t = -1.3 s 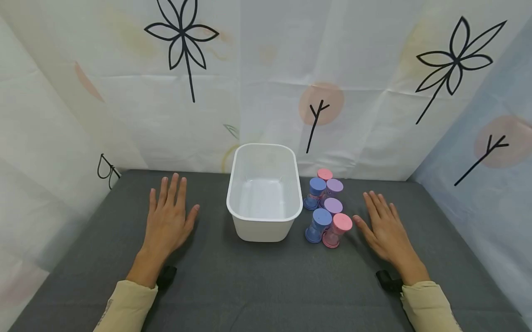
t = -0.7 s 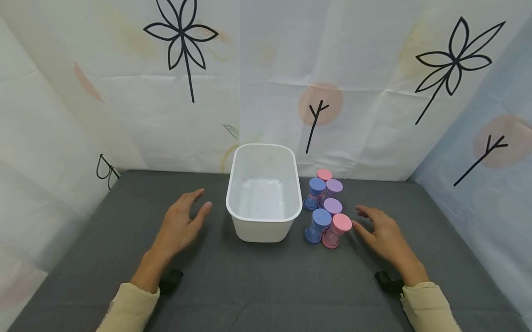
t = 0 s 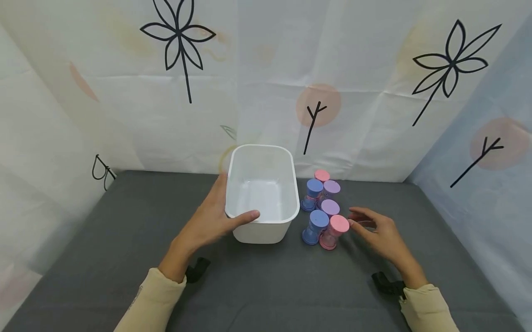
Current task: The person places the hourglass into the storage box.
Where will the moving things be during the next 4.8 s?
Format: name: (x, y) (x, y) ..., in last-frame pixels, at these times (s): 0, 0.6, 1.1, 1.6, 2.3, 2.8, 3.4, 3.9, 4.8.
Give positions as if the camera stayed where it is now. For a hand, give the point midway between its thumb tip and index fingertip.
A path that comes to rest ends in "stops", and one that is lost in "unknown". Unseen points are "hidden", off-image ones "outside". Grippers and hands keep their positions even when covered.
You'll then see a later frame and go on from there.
pink hourglass: (333, 233) (333, 233) (334, 233) (342, 226) (359, 186) (295, 160) (253, 159) (251, 166) (246, 175)
right hand: (349, 217) (340, 224) (335, 228) (346, 222) (364, 177) (295, 147) (249, 147) (247, 156) (242, 169)

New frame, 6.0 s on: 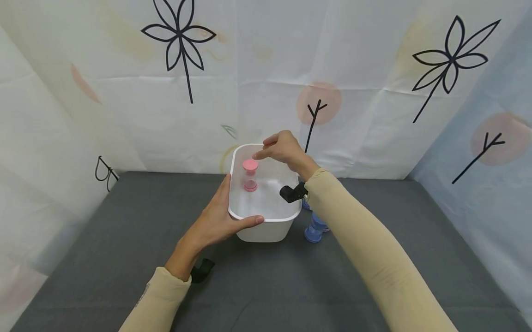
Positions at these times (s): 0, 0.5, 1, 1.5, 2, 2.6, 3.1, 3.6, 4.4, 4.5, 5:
right hand: (257, 150) (270, 147) (286, 156) (304, 169) (318, 182) (335, 192) (338, 197) (334, 202) (330, 207) stops

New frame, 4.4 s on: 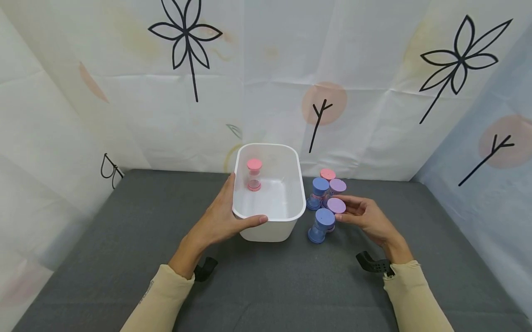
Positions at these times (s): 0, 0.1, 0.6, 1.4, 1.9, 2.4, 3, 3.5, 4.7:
purple hourglass: (332, 215) (332, 215) (334, 215) (346, 204) (355, 199) (347, 192) (311, 173) (277, 160) (257, 176)
right hand: (335, 208) (334, 208) (335, 208) (349, 197) (360, 192) (353, 183) (313, 161) (275, 147) (249, 167)

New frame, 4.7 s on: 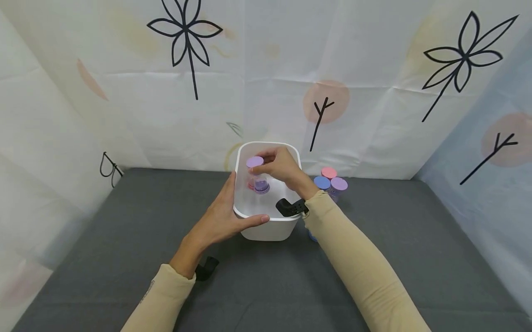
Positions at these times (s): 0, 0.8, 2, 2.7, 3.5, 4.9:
purple hourglass: (258, 175) (256, 186) stops
blue hourglass: (313, 235) (313, 235) (313, 235) (313, 235) (313, 235) (322, 225)
right hand: (250, 166) (250, 178) (251, 174) (259, 151) (303, 167) (325, 215)

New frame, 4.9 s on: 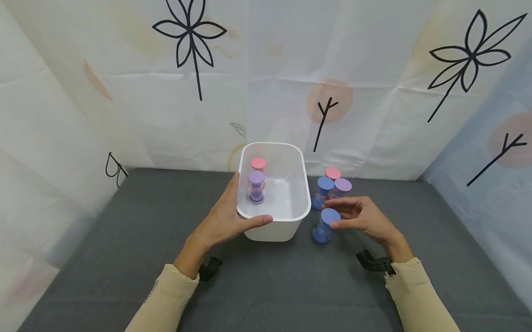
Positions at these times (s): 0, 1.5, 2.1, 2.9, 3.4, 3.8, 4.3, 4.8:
blue hourglass: (326, 226) (325, 225) (331, 211) (337, 201) (328, 184) (300, 175) (270, 188) (262, 197)
right hand: (329, 215) (327, 219) (335, 205) (340, 191) (330, 172) (296, 165) (257, 178) (247, 191)

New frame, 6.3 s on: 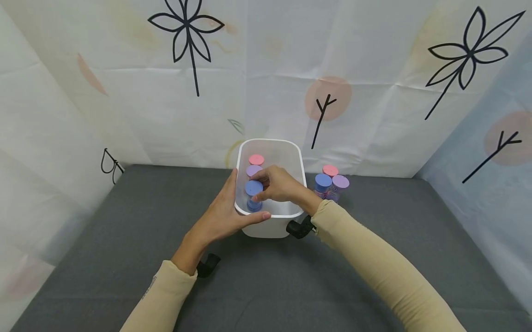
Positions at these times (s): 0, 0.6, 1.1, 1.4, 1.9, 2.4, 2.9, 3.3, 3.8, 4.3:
right hand: (249, 191) (249, 192) (248, 188) (248, 187) (249, 189) (249, 189) (250, 186) (262, 177) (290, 178) (306, 178)

